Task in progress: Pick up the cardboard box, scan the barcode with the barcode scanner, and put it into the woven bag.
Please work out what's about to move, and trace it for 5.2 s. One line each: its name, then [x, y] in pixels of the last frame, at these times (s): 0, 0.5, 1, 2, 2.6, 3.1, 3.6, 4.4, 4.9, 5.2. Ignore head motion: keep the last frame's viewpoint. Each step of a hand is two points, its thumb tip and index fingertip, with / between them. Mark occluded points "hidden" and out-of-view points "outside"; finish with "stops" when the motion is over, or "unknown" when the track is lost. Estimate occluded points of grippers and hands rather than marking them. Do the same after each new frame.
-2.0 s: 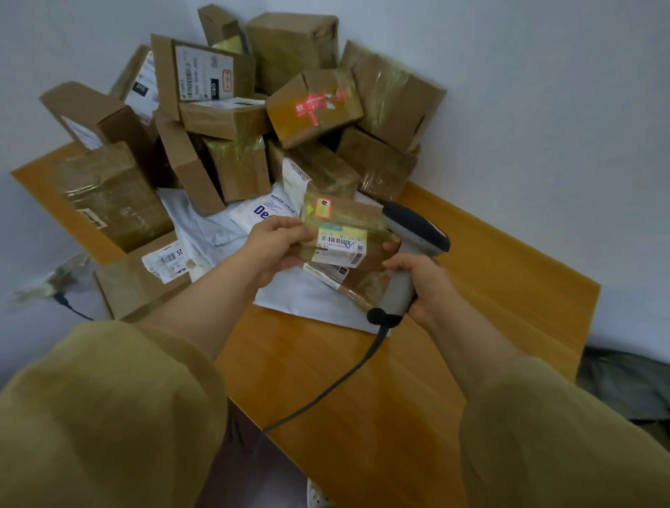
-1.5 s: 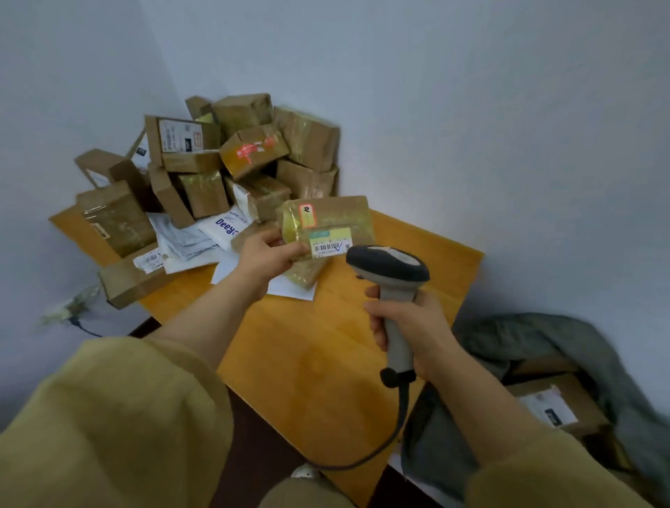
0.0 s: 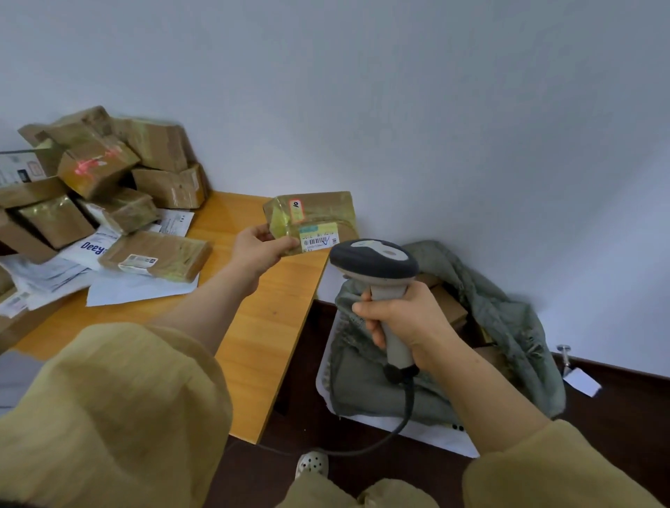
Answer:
gray and black barcode scanner: [385, 293] [490, 360] [526, 400] [221, 258] [198, 251] [225, 244] [329, 257] [374, 266] [317, 235] [319, 220]
small yellow-taped cardboard box: [311, 222] [404, 330] [463, 348] hidden hidden hidden hidden [404, 403] stops
long flat cardboard box: [157, 257] [157, 257] [157, 257] [157, 257] [170, 258] [171, 257] [235, 272] [246, 278] [253, 321] [266, 305]
left hand: [297, 243]/[282, 232] [400, 329]/[380, 328] [460, 351]/[443, 347] [164, 276]/[155, 274] [122, 251]/[109, 254] [112, 274]/[104, 268] [124, 304]/[148, 265] [178, 252]/[181, 217] [240, 245]/[253, 229] [246, 237]/[256, 187]
right hand: [354, 303]/[362, 304] [458, 357]/[461, 358] [498, 392]/[503, 392] [201, 267]/[202, 268] [175, 257]/[188, 258] [206, 248]/[211, 243] [295, 249]/[304, 249] [342, 271]/[348, 264] [269, 253]/[286, 228] [275, 230]/[294, 209]

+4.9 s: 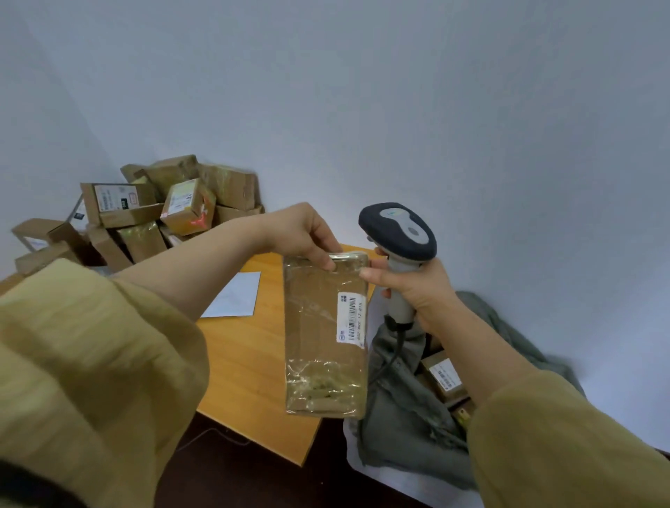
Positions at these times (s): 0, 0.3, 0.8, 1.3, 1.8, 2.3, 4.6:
gray and black barcode scanner: [401, 262] [402, 251] [416, 256] [384, 304] [385, 307] [390, 310] [538, 424]
long flat cardboard box: [326, 335] [334, 323] [311, 266] [303, 259] [301, 258] [306, 259] [473, 365]
left hand: [335, 265]/[343, 255] [340, 259]/[347, 223] [290, 269]/[293, 258] [296, 253]/[286, 235] [293, 253]/[281, 235] [300, 253]/[289, 239] [402, 396]/[400, 400]
right hand: [361, 272]/[375, 255] [365, 256]/[380, 241] [388, 248]/[395, 252] [365, 323]/[375, 325] [367, 325]/[376, 327] [372, 324]/[381, 325] [509, 419]/[524, 412]

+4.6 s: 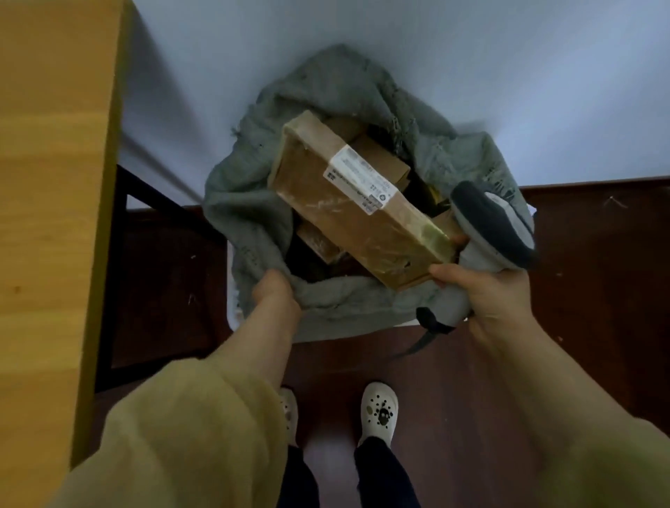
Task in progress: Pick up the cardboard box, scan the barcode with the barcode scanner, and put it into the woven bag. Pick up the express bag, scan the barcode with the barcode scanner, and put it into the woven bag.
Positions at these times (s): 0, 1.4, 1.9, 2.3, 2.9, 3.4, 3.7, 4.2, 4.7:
gray and black barcode scanner: [476, 260] [296, 283] outside outside outside outside outside hidden hidden
left hand: [279, 270]/[281, 271] [163, 291]/[133, 275] outside outside outside outside outside outside unknown
right hand: [431, 267]/[453, 248] [234, 286]/[243, 287] outside outside outside outside outside unknown

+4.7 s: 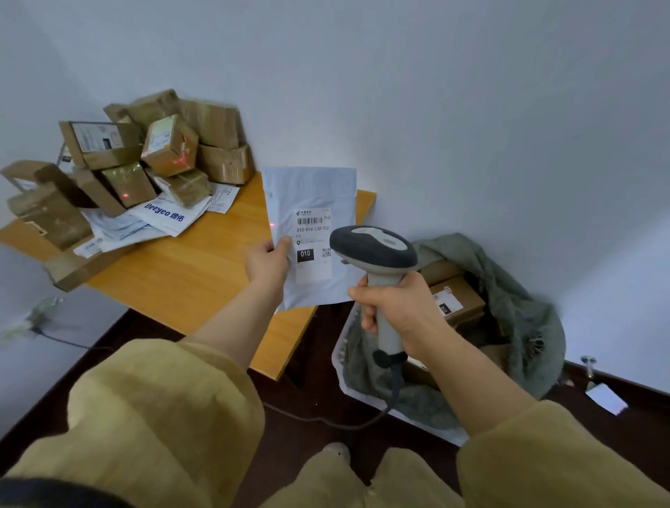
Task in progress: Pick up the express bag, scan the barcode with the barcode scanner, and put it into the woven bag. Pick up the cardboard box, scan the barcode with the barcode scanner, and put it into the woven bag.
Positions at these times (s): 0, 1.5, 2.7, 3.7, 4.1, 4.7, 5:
gray and black barcode scanner: [382, 280] [464, 273] [456, 304] [338, 296] [219, 215] [182, 163] [198, 158]
pale gray express bag: [311, 237] [378, 243] [431, 302] [331, 277] stops
cardboard box with red and orange tape: [170, 145] [170, 145] [170, 145] [170, 145] [170, 145] [178, 146] [188, 150]
left hand: [285, 237]/[289, 248] [349, 245]/[347, 254] [364, 297]/[359, 287] [279, 283]/[272, 270] [155, 223]/[141, 220] [178, 145]/[133, 146] [176, 162]/[138, 144]
right hand: [350, 291]/[359, 293] [434, 271]/[444, 268] [461, 324]/[464, 319] [315, 295]/[317, 294] [199, 219]/[200, 217] [169, 167]/[170, 163] [182, 159]/[188, 157]

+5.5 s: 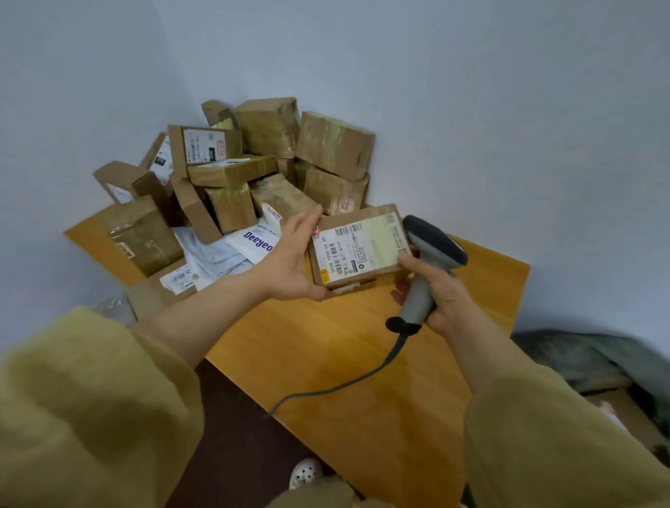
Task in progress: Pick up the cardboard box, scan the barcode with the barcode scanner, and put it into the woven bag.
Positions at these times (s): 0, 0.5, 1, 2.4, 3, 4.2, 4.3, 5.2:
gray and black barcode scanner: [425, 270] [477, 325] [443, 376] [463, 372] [611, 416] outside outside [499, 410]
cardboard box with red and orange tape: [359, 247] [383, 255] [317, 265] [332, 258] [448, 318] outside outside [668, 483]
left hand: [338, 297]/[319, 208] [349, 274]/[340, 245] [295, 249]/[277, 233] [320, 236]/[296, 211] [420, 286]/[414, 291] outside outside [413, 338]/[381, 295]
right hand: [393, 257]/[403, 259] [455, 302]/[450, 307] [395, 399]/[410, 394] [408, 388]/[427, 394] [564, 393]/[552, 378] outside outside [471, 391]/[462, 393]

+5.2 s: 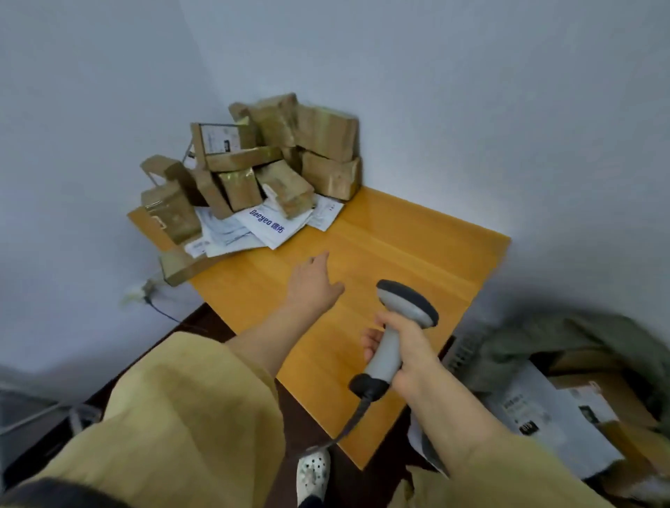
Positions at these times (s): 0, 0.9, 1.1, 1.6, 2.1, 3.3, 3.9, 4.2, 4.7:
gray and black barcode scanner: [396, 333] [306, 211] [313, 211] [382, 257] [412, 334] [309, 308] [320, 305] [327, 304] [411, 337]
oblong taped cardboard box with wraparound white label: [285, 188] [277, 180] [281, 181] [318, 235] [337, 296] [263, 241] [283, 235] [295, 233] [364, 263]
left hand: [344, 280]/[324, 247] [285, 186]/[285, 197] [295, 188]/[294, 198] [302, 278]/[285, 244] [292, 331]/[296, 284] [239, 215]/[227, 193] [263, 206]/[254, 188] [274, 204]/[265, 184] [344, 237]/[340, 234]
right hand: [371, 316]/[369, 320] [292, 205]/[294, 209] [298, 205]/[301, 209] [361, 242]/[366, 245] [387, 290]/[406, 313] [281, 322]/[289, 325] [293, 319]/[301, 319] [301, 319]/[307, 315] [376, 338]/[382, 340]

